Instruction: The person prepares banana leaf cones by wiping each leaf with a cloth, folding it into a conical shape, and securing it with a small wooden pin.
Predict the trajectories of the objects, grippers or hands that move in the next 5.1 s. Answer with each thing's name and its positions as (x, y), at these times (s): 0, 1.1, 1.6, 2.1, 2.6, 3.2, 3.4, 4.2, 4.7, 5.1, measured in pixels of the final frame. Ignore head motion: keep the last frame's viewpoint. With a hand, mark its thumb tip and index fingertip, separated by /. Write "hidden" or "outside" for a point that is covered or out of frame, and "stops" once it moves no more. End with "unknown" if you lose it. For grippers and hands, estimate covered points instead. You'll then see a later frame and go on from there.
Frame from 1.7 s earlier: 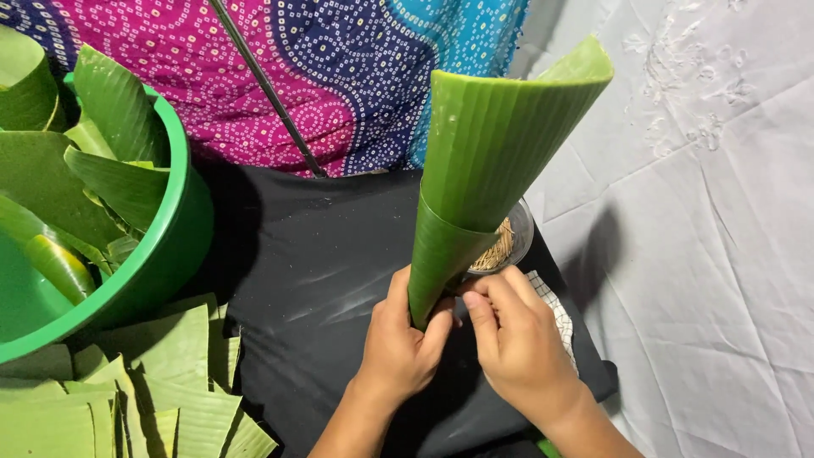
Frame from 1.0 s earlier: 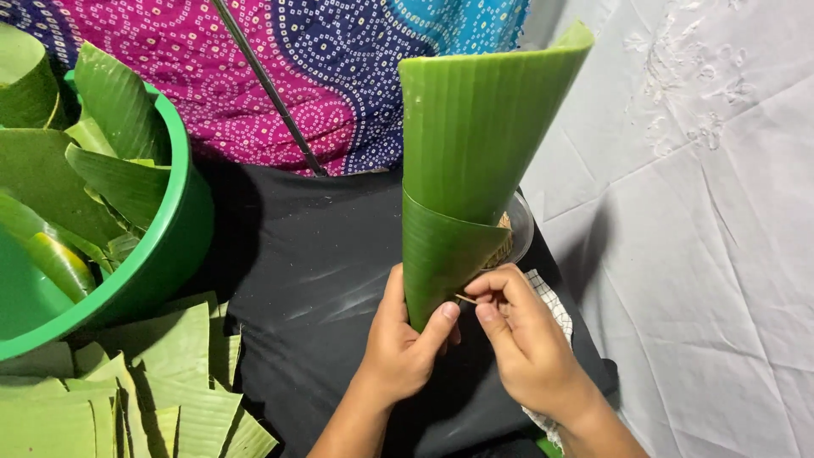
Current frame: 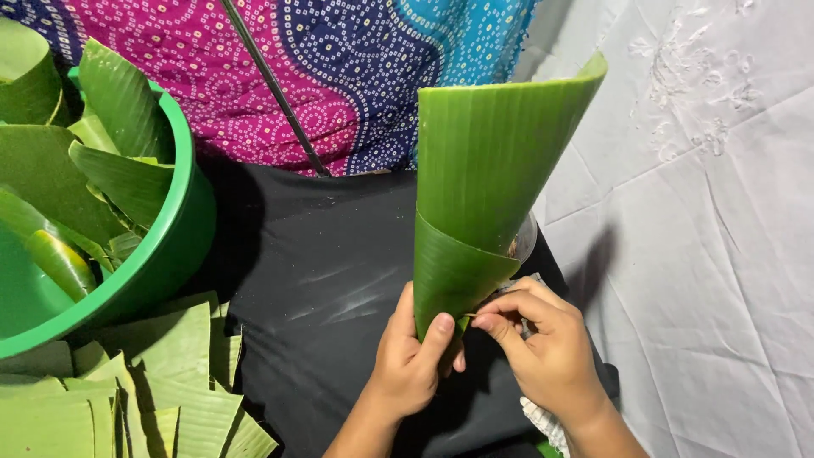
rolled banana leaf cone: (473, 216) (484, 222) (509, 236) (475, 222) (484, 228) (474, 227) (474, 227) (481, 233) (495, 234) (499, 235)
small wooden pin: (472, 314) (477, 322) (471, 324) (466, 325) (466, 330) (468, 323) (469, 326) (469, 329) (467, 331) (458, 338)
left hand: (447, 316)/(452, 288) (446, 321)/(466, 275) (441, 316)/(469, 290) (433, 318)/(467, 289) (432, 319)/(466, 293) (434, 326)/(460, 285) (450, 326)/(462, 294) (446, 328)/(473, 308) (414, 310)/(475, 299) (427, 304)/(479, 287)

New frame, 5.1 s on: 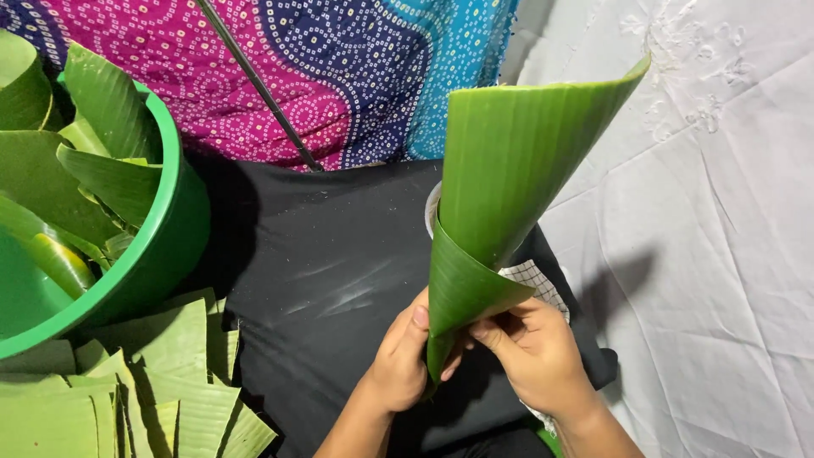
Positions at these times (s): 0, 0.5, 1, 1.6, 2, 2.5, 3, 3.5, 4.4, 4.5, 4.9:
rolled banana leaf cone: (490, 229) (493, 251) (411, 278) outside outside (37, 137) (51, 127) (50, 164) stops
small wooden pin: (452, 332) (439, 340) (380, 372) outside hidden hidden hidden (52, 223) stops
banana leaf sheet: hidden hidden (78, 381) (78, 381) (78, 381) (78, 381) (78, 381) (78, 381) (78, 381) (78, 381) (144, 382)
left hand: (419, 300)/(473, 282) (470, 357)/(472, 306) (405, 386)/(411, 356) outside/(1, 222) (20, 159)/(2, 138) (93, 196)/(75, 175) (98, 200)/(86, 193) outside outside outside outside
right hand: (475, 329)/(470, 307) (482, 334)/(488, 256) (409, 338)/(409, 279) outside outside outside (44, 130)/outside (135, 217)/(115, 130) (137, 397)/(171, 389) (144, 390)/(176, 383) (154, 398)/(175, 401)

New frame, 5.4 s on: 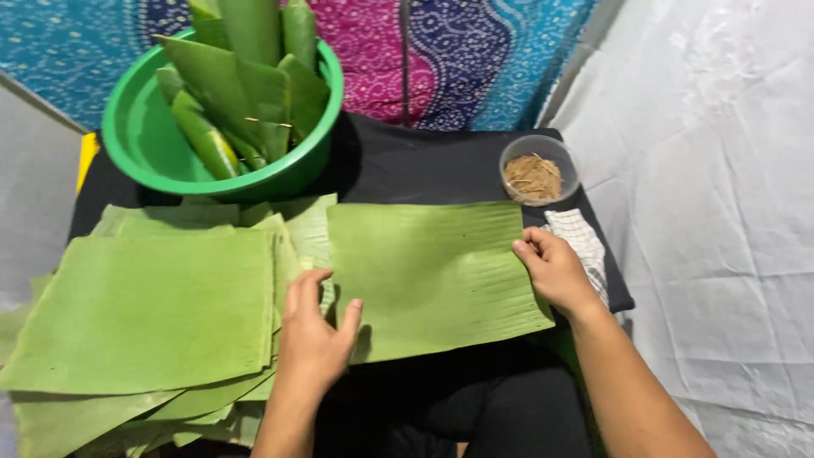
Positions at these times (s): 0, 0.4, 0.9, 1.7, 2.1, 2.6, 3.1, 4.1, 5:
banana leaf sheet: (435, 277) (474, 291) (467, 285) (461, 276) (458, 281) (458, 281) (471, 273) (476, 277) (468, 278)
white checkered cloth: (581, 252) (581, 252) (581, 252) (581, 252) (570, 257) (484, 254) (411, 270) (424, 271) (528, 270)
left hand: (354, 306)/(327, 273) (407, 298)/(398, 276) (395, 292)/(395, 285) (394, 287)/(391, 275) (393, 281)/(395, 269) (394, 286)/(393, 257) (396, 289)/(392, 258) (393, 283)/(395, 262) (403, 284)/(399, 260)
right hand: (518, 248)/(511, 253) (536, 259)/(533, 260) (581, 174)/(581, 173) (600, 178)/(603, 173) (567, 256)/(565, 233) (498, 243)/(491, 236) (403, 276)/(397, 250) (423, 252)/(412, 240) (535, 247)/(524, 237)

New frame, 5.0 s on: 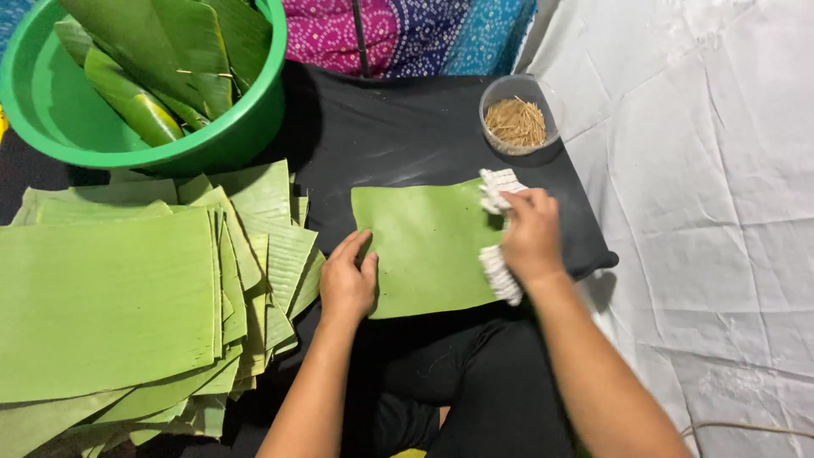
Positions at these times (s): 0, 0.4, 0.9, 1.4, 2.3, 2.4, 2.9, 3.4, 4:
banana leaf sheet: (439, 248) (452, 245) (445, 248) (454, 240) (441, 246) (442, 246) (468, 249) (523, 283) (457, 249)
white checkered cloth: (502, 235) (385, 250) (499, 233) (417, 235) (516, 225) (528, 226) (562, 216) stops
left hand: (374, 258)/(368, 232) (373, 262)/(367, 237) (377, 261)/(371, 234) (374, 264)/(368, 232) (374, 264)/(366, 229) (375, 264)/(366, 229) (362, 284)/(394, 252) (497, 315)/(506, 307) (381, 261)/(373, 255)
right hand: (512, 211)/(500, 200) (381, 240)/(371, 220) (499, 224)/(487, 204) (424, 217)/(407, 202) (514, 220)/(503, 200) (527, 220)/(517, 199) (565, 211)/(551, 196) (565, 217)/(554, 200) (565, 215)/(555, 201)

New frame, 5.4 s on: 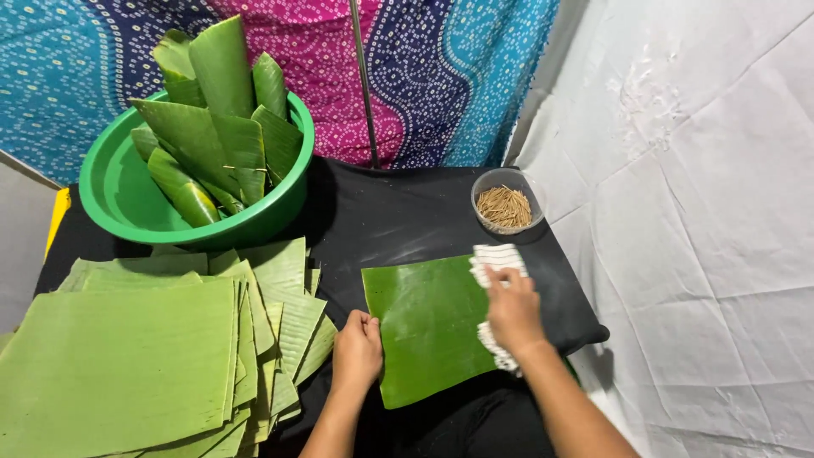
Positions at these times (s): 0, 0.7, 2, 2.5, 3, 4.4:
banana leaf sheet: (445, 324) (454, 312) (461, 313) (448, 318) (458, 313) (452, 345)
white checkered cloth: (499, 303) (384, 317) (411, 319) (542, 292) (561, 282) (542, 275)
left hand: (374, 322)/(372, 331) (373, 321)/(370, 328) (376, 322)/(376, 327) (375, 320)/(375, 327) (384, 324)/(383, 314) (386, 325)/(358, 302)
right hand: (493, 292)/(487, 269) (374, 316)/(373, 289) (405, 315)/(388, 298) (531, 288)/(518, 272) (536, 279)/(535, 252) (560, 346)/(529, 342)

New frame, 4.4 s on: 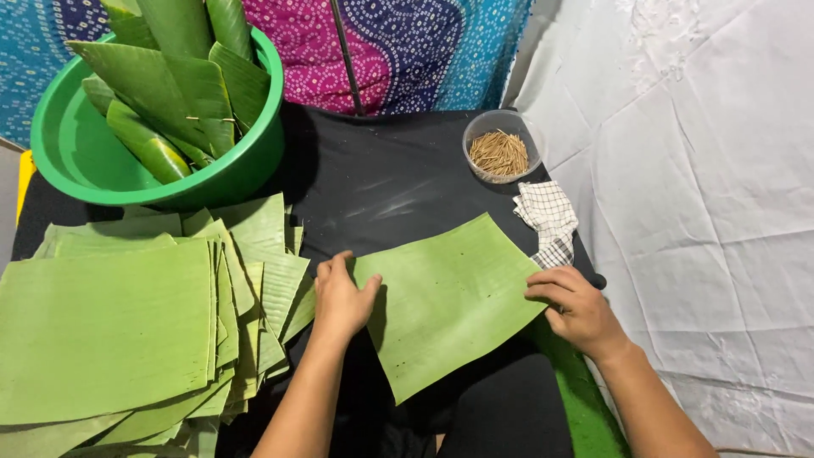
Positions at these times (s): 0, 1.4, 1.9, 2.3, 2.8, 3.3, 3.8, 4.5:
banana leaf sheet: (445, 299) (474, 274) (467, 298) (479, 306) (494, 295) (491, 298) (439, 315) (445, 311)
left hand: (377, 280)/(349, 257) (461, 316)/(448, 312) (450, 334)/(434, 326) (423, 321)/(419, 324) (440, 330)/(433, 333) (484, 353)/(455, 319) (454, 367)/(452, 296) (451, 348)/(454, 325)
right hand: (557, 300)/(525, 295) (500, 230)/(491, 235) (516, 291)/(471, 254) (503, 279)/(515, 276) (519, 261)/(534, 263) (504, 257)/(524, 256) (507, 257)/(482, 233) (448, 337)/(449, 286)

